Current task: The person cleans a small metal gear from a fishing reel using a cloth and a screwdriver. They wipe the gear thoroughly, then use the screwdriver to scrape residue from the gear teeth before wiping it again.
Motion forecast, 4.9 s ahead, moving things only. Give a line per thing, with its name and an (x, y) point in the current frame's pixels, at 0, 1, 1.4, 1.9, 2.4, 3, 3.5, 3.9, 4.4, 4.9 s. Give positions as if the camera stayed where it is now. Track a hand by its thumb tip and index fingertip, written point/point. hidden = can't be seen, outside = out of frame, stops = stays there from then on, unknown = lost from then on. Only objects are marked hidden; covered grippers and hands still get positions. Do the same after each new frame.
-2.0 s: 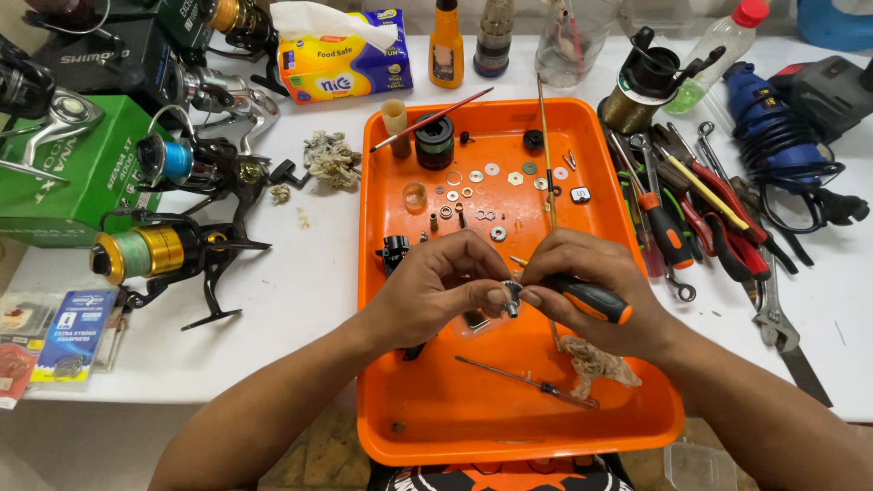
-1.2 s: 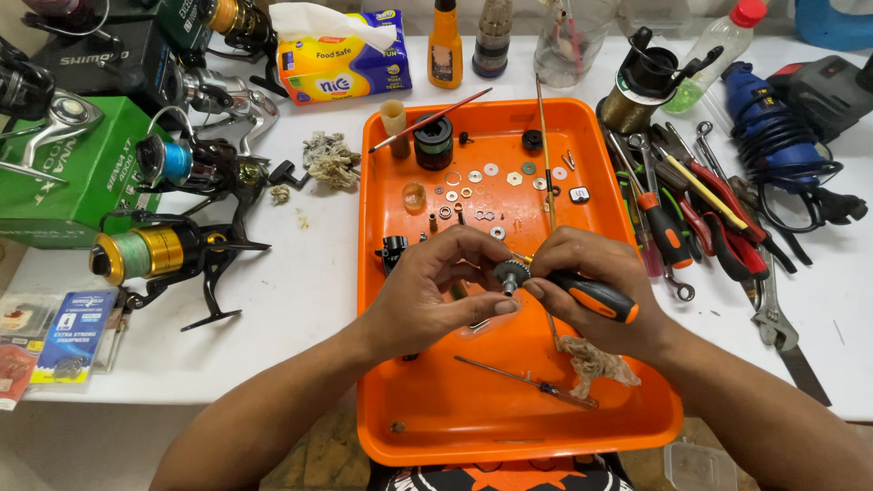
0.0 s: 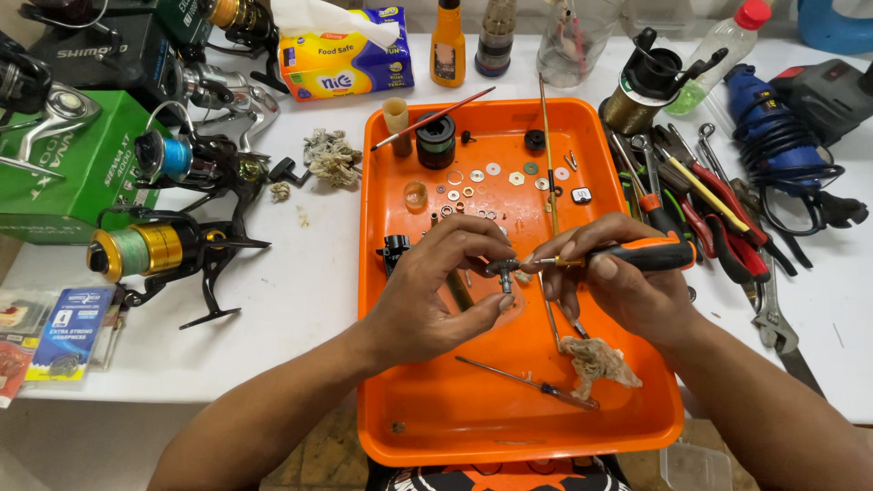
orange and black handled screwdriver: (633, 255) (638, 246) (637, 263) (601, 304) stops
right hand: (599, 263)/(570, 260) (622, 244)/(578, 232) (632, 254)/(568, 250) (548, 297)/(556, 278) (548, 296)/(547, 285) (549, 296)/(544, 292) (547, 299)/(544, 290) (546, 297)/(541, 287) (560, 298)/(554, 286) (553, 299)/(548, 289)

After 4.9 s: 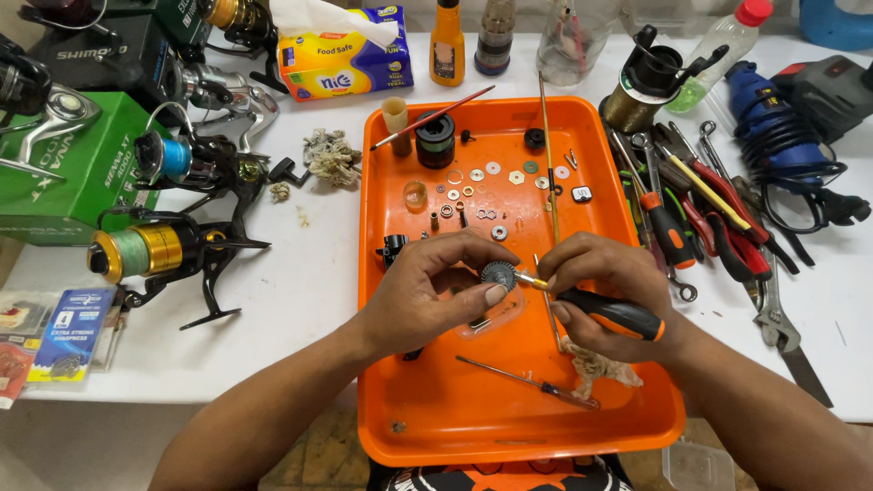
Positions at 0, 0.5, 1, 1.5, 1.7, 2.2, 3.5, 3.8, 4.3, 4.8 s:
orange and black handled screwdriver: (602, 308) (605, 304) (605, 307) (593, 309) (584, 311) (596, 305) (604, 303) stops
left hand: (503, 296)/(514, 262) (502, 298)/(502, 256) (500, 291)/(503, 241) (506, 295)/(513, 264) (509, 297)/(515, 264) (515, 303)/(519, 262) stops

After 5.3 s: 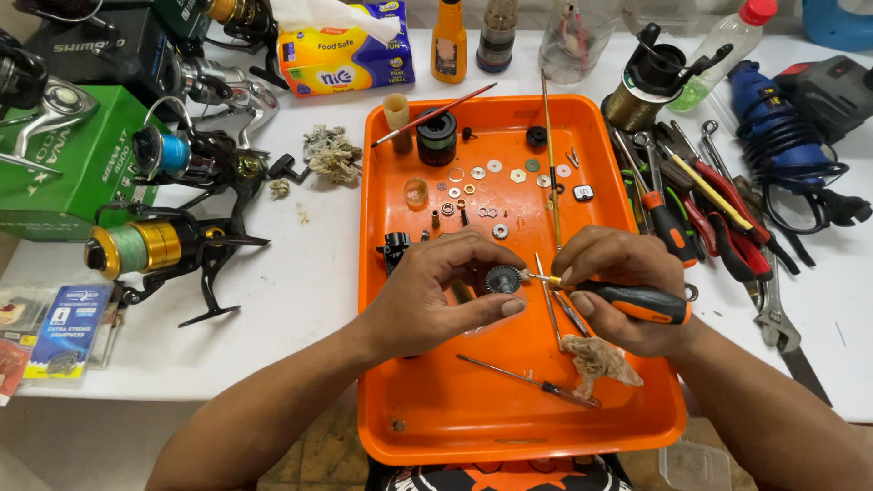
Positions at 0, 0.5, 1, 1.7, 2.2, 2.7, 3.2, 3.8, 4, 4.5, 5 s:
right hand: (573, 292)/(567, 280) (565, 298)/(560, 287) (568, 295)/(562, 285) (560, 296)/(554, 288) (572, 299)/(567, 287) (569, 299)/(562, 290) (566, 300)/(560, 290) stops

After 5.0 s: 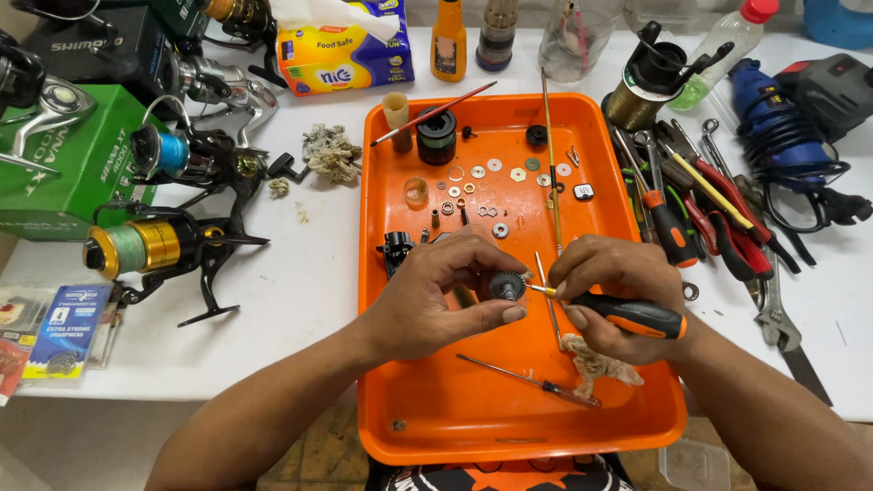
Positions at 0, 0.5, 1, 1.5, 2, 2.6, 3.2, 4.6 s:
small metal gear with shaft: (507, 288) (507, 288) (510, 287) (508, 285) (509, 288) (508, 288) (494, 255) (500, 281)
orange and black handled screwdriver: (619, 310) (625, 309) (626, 307) (626, 304) (623, 307) (624, 307) (585, 242) hidden
crumpled stained cloth: (600, 364) (600, 364) (600, 364) (600, 364) (600, 364) (600, 364) (600, 364) (530, 280)
left hand: (517, 312)/(521, 266) (517, 312)/(522, 265) (519, 313)/(524, 264) (519, 312)/(516, 267) (520, 315)/(514, 272) (520, 312)/(516, 270) (504, 280)/(493, 244) (518, 312)/(510, 273)
right hand: (567, 303)/(558, 296) (572, 305)/(566, 292) (574, 300)/(564, 291) (573, 300)/(567, 289) (569, 302)/(562, 292) (571, 298)/(562, 291) (566, 255)/(622, 275) (530, 287)/(534, 272)

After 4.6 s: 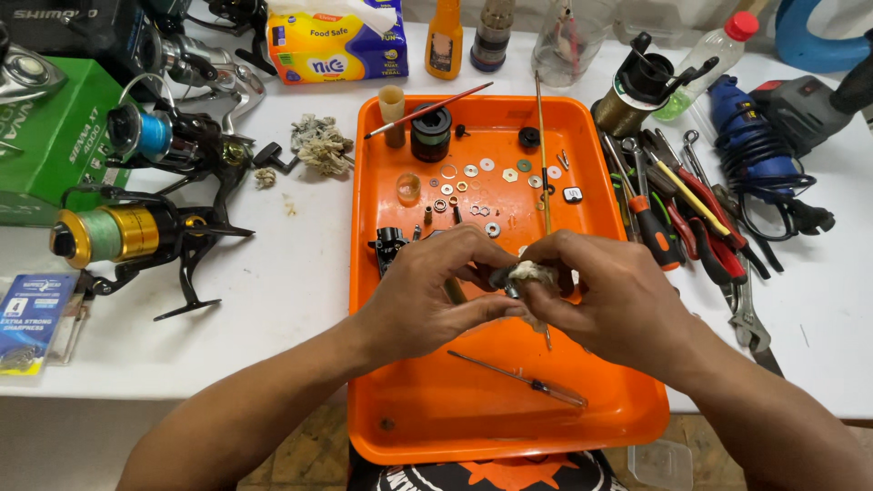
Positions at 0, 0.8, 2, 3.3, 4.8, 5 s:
small metal gear with shaft: (503, 278) (506, 274) (509, 294) (497, 258) (516, 195) (516, 195)
crumpled stained cloth: (532, 278) (539, 285) (537, 274) (590, 362) stops
left hand: (520, 310)/(513, 270) (514, 293)/(508, 267) (506, 297)/(516, 282) (509, 283)/(506, 246) (452, 219)/(447, 205) (453, 224)/(448, 208)
right hand: (528, 286)/(532, 270) (553, 273)/(553, 265) (520, 303)/(515, 309) (546, 314)/(551, 309) (578, 161)/(579, 154) (569, 190)/(563, 182)

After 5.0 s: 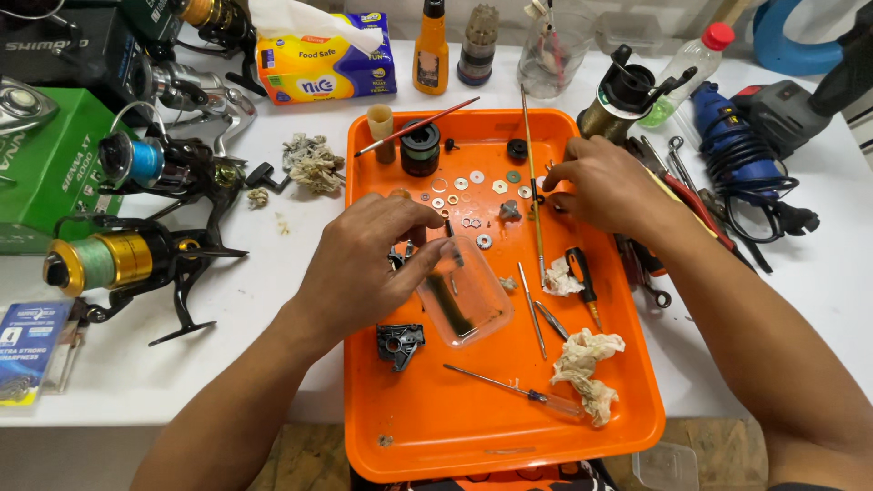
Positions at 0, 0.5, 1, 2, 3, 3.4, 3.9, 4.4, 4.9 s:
small black ring bearing: (540, 199) (541, 199) (455, 279) hidden hidden hidden hidden hidden hidden
left hand: (444, 241)/(439, 225) (444, 240)/(439, 223) (425, 240)/(427, 228) (423, 241)/(415, 228) (424, 236)/(411, 220) (420, 232)/(406, 213) (398, 222)/(407, 206) (409, 221)/(403, 203) (413, 224)/(404, 203)
right hand: (559, 199)/(553, 192) (551, 206)/(553, 194) (466, 281)/(463, 267) (549, 201)/(541, 197) (535, 214)/(537, 205) (468, 287)/(471, 277) (463, 273)/(464, 266) (443, 288)/(437, 278) (444, 292)/(442, 279)

